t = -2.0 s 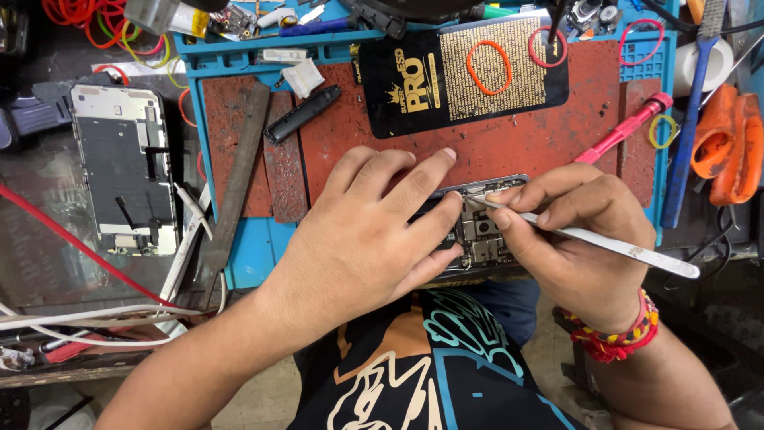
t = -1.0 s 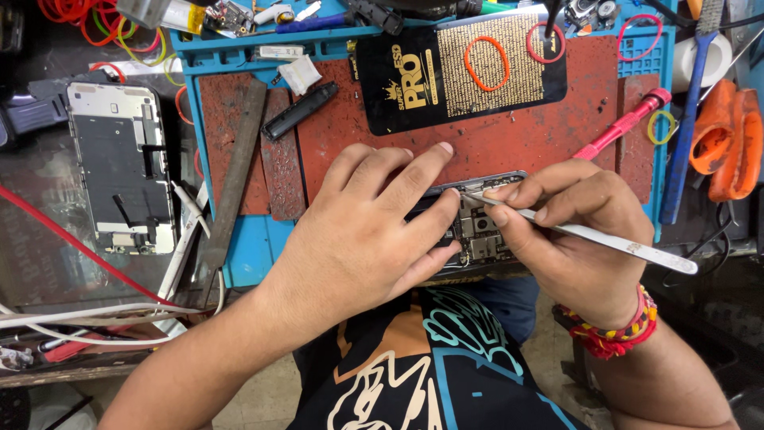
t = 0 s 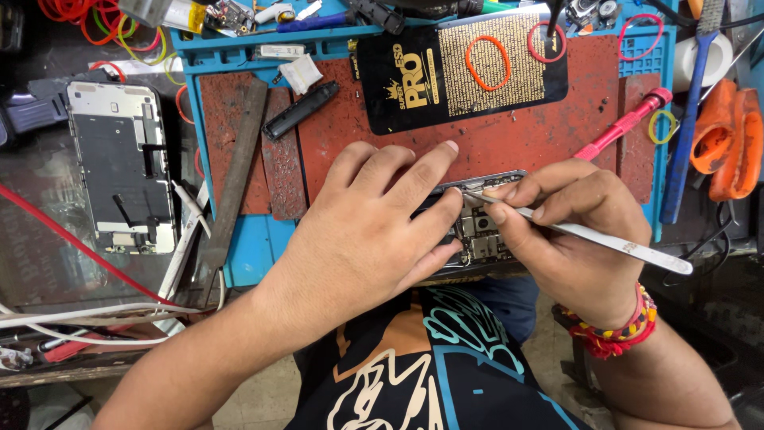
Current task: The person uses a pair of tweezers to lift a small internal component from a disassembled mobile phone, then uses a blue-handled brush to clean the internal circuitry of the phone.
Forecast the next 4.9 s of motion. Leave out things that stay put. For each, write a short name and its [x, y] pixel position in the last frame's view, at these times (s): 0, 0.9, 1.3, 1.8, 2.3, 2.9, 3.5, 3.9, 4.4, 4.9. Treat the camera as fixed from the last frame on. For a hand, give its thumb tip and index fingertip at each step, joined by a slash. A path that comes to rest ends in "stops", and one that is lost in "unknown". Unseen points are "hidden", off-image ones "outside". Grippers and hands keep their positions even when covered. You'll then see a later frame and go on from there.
silver metal tweezers: [578, 231] [601, 230] [655, 227] [661, 238] [644, 250] [645, 228] [636, 222] [635, 224] stops
left hand: [451, 253]/[447, 197] [453, 253]/[449, 199] [453, 250]/[466, 183] [455, 250]/[464, 189] [454, 252]/[462, 188] [454, 251]/[485, 187] [454, 254]/[480, 192] stops
right hand: [499, 211]/[549, 210] [523, 206]/[574, 206] [586, 196]/[640, 199] [593, 197]/[651, 209] [573, 202]/[629, 211] [566, 186]/[614, 200] [555, 187]/[599, 193] [547, 184]/[591, 193] stops

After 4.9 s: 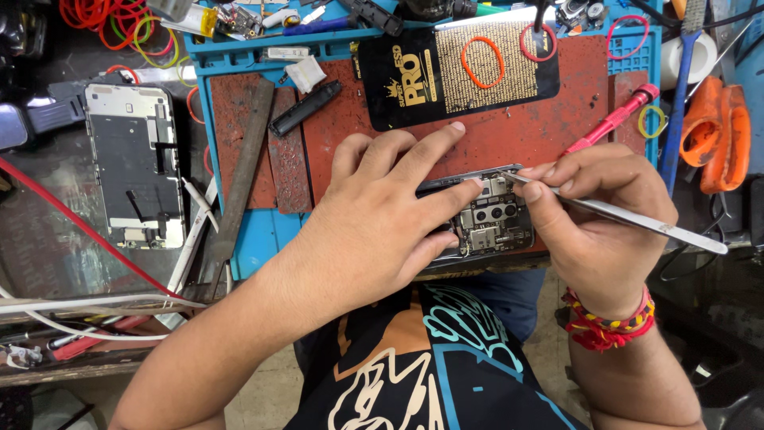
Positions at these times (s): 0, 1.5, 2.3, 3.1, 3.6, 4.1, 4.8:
right hand: [534, 182]/[574, 186] [527, 185]/[564, 198] stops

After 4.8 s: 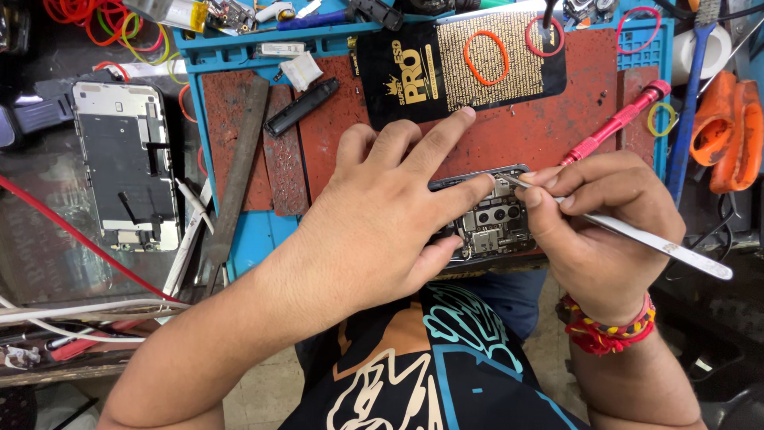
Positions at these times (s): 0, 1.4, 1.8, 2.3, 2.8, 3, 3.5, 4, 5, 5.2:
silver metal tweezers: [617, 225] [613, 220] [611, 225] [608, 233] [627, 229] [635, 236] [627, 235] [617, 236] [610, 251] [610, 253]
left hand: [449, 247]/[485, 181] [455, 246]/[484, 183] [452, 249]/[485, 186] [449, 251]/[484, 185] [445, 251]/[484, 164] [442, 268]/[470, 203] [425, 285]/[453, 255] [422, 292]/[445, 267] [429, 285]/[454, 266] [432, 283]/[457, 263]
right hand: [534, 186]/[572, 201] [529, 185]/[569, 202] [525, 190]/[562, 209] [529, 188]/[565, 215] [556, 180]/[594, 206] [567, 185]/[606, 206] [565, 185]/[603, 201] [553, 191]/[587, 205] [546, 202]/[580, 213] [540, 208]/[575, 218]

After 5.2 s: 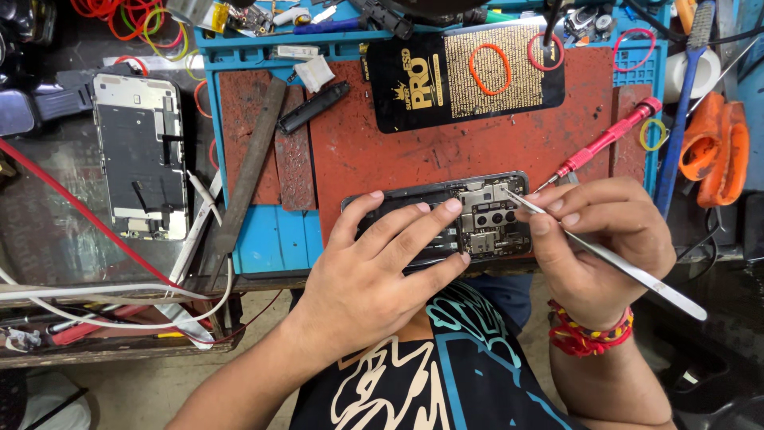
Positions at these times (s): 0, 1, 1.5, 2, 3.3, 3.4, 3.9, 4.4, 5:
silver metal tweezers: [606, 253] [583, 255] [580, 255] [582, 258] [602, 254] [604, 254] [599, 256] [594, 256] [587, 261]
left hand: [434, 278]/[459, 260] [419, 283]/[458, 258] [423, 286]/[457, 257] [421, 284]/[457, 258] [428, 281]/[466, 257] [431, 281]/[466, 259] [432, 287]/[464, 267] [430, 299]/[462, 260] [434, 296]/[463, 260]
right hand: [540, 209]/[575, 220] [498, 248]/[533, 252] [496, 250]/[531, 255] [495, 252]/[534, 259] [524, 250]/[555, 253] [525, 250]/[556, 254] [521, 253]/[545, 251] [515, 252]/[537, 250] [508, 255]/[533, 253]

